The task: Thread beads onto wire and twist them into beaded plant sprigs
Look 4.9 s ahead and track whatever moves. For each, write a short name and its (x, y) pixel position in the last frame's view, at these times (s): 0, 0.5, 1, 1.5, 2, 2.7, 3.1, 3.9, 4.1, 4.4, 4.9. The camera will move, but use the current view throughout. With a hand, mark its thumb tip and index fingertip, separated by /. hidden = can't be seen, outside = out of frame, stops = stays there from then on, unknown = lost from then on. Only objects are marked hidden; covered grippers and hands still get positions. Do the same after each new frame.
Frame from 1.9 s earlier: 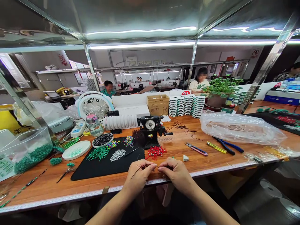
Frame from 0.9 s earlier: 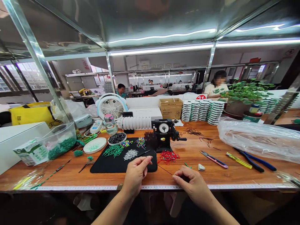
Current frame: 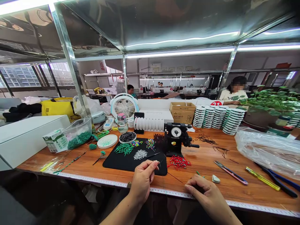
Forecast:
thin dark wire with green beads: (176, 179) (171, 182) (186, 183) (188, 185) (186, 185) (178, 174) (176, 173) (186, 173) (188, 173) (183, 173) (182, 175)
small silver bead: hidden hidden hidden hidden (143, 158) (170, 170) (170, 173) (181, 173) (182, 174) (182, 173) hidden
left hand: (157, 162)/(158, 167) (167, 169)/(167, 178) (146, 161)/(148, 159) (139, 159)/(142, 157) (140, 159)/(141, 160) (169, 169)/(169, 170) (169, 176)/(171, 174) (180, 174)/(181, 178) (181, 175)/(181, 180) (181, 175)/(182, 179) (182, 175)/(183, 182)
right hand: (186, 184)/(189, 193) (186, 182)/(184, 178) (183, 184)/(185, 196) (181, 189)/(183, 201) (178, 191)/(181, 202) (172, 182)/(174, 189) (171, 177)/(171, 183) (196, 163)/(195, 167) (195, 162)/(195, 167) (188, 175)/(182, 176) (184, 180)/(180, 178)

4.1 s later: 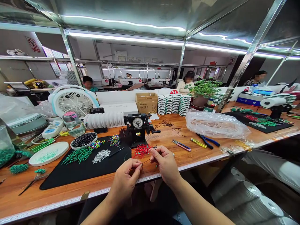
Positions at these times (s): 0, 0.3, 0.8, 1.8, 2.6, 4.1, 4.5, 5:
thin dark wire with green beads: (146, 161) (142, 163) (142, 165) (141, 173) (143, 172) (150, 171) (145, 173) (134, 168)
small silver bead: (142, 164) (142, 163) hidden hidden hidden hidden (136, 183) hidden
left hand: (140, 165)/(142, 170) (141, 165)/(142, 169) (141, 166)/(142, 171) (139, 174)/(142, 181) (140, 175)/(142, 183) (150, 195)/(148, 196) (136, 182)/(136, 185) (126, 172)/(124, 179)
right hand: (151, 150)/(152, 154) (147, 163)/(142, 166) (144, 169)/(141, 169) (146, 170)/(144, 176) (147, 174)/(146, 173) (133, 194)/(128, 191) (135, 219)/(132, 218) (137, 187)/(133, 186)

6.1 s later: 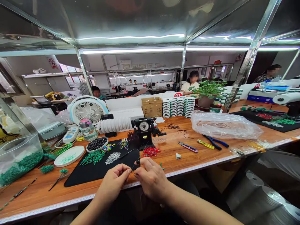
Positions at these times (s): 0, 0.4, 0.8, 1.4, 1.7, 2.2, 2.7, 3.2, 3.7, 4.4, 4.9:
thin dark wire with green beads: (135, 166) (134, 162) (132, 163) (135, 165) (131, 163) (133, 165) (130, 164) (133, 165) (129, 164) stops
left hand: (134, 168)/(132, 174) (131, 171)/(138, 169) (129, 163)/(129, 170) (130, 170)/(135, 168) (128, 163)/(128, 169) (128, 172)/(135, 168) (128, 164)/(128, 170) (129, 170)/(134, 169) (128, 166)/(128, 170) (128, 165)/(127, 172) (127, 168)/(129, 171)
right hand: (140, 174)/(137, 175) (134, 157)/(133, 159) (129, 170)/(133, 172) (132, 156)/(131, 159) (128, 171)/(132, 173) (132, 157)/(130, 160) (130, 172)/(130, 175) (132, 157)/(130, 161) (131, 172)/(128, 173) (127, 172)/(131, 171) (133, 174)/(127, 172)

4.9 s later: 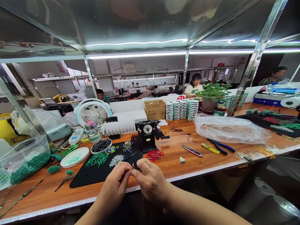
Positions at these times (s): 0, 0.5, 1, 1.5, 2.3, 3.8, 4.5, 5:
thin dark wire with green beads: (133, 167) (141, 171) (134, 169) (136, 163) (142, 164) (143, 169) stops
small silver bead: (132, 169) (132, 169) (132, 170) (136, 167) (141, 164) stops
left hand: (131, 171)/(133, 174) (130, 174)/(138, 169) (133, 168)/(130, 176) (131, 171)/(137, 174) (141, 165)/(142, 166) (141, 167)/(142, 170) (141, 166)/(141, 171) (140, 166)/(141, 168)
right hand: (138, 177)/(131, 175) (133, 163)/(132, 166) (131, 177)/(133, 179) (141, 171)/(134, 173) (142, 159)/(143, 163) (145, 160)/(145, 162) (142, 164)/(142, 167) (144, 168)/(145, 170)

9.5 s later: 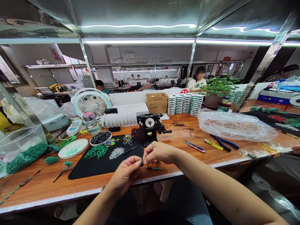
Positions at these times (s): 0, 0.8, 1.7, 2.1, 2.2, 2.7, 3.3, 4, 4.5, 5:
thin dark wire with green beads: (145, 166) (145, 167) (145, 167) (146, 168) (146, 168) (138, 183) (136, 182) (137, 182) (139, 186) (137, 204)
small silver bead: (142, 161) (143, 162) hidden hidden hidden (135, 178) (135, 180) (136, 181) (137, 184) hidden
left hand: (142, 161)/(142, 165) (144, 163)/(142, 168) (142, 164)/(143, 167) (144, 166)/(145, 168) (144, 166)/(145, 170) (139, 181)/(133, 190) (137, 187)/(136, 191) (139, 189)/(138, 192) (141, 192)/(138, 196) (141, 200)/(136, 211)
right hand: (146, 164)/(147, 163) (146, 165)/(146, 165) (143, 161)/(144, 164) (143, 162)/(145, 164) (144, 162)/(145, 165) (140, 177)/(141, 183) (140, 184)/(141, 187) (141, 186)/(142, 188) (142, 187)/(142, 190) (144, 196)/(144, 200)

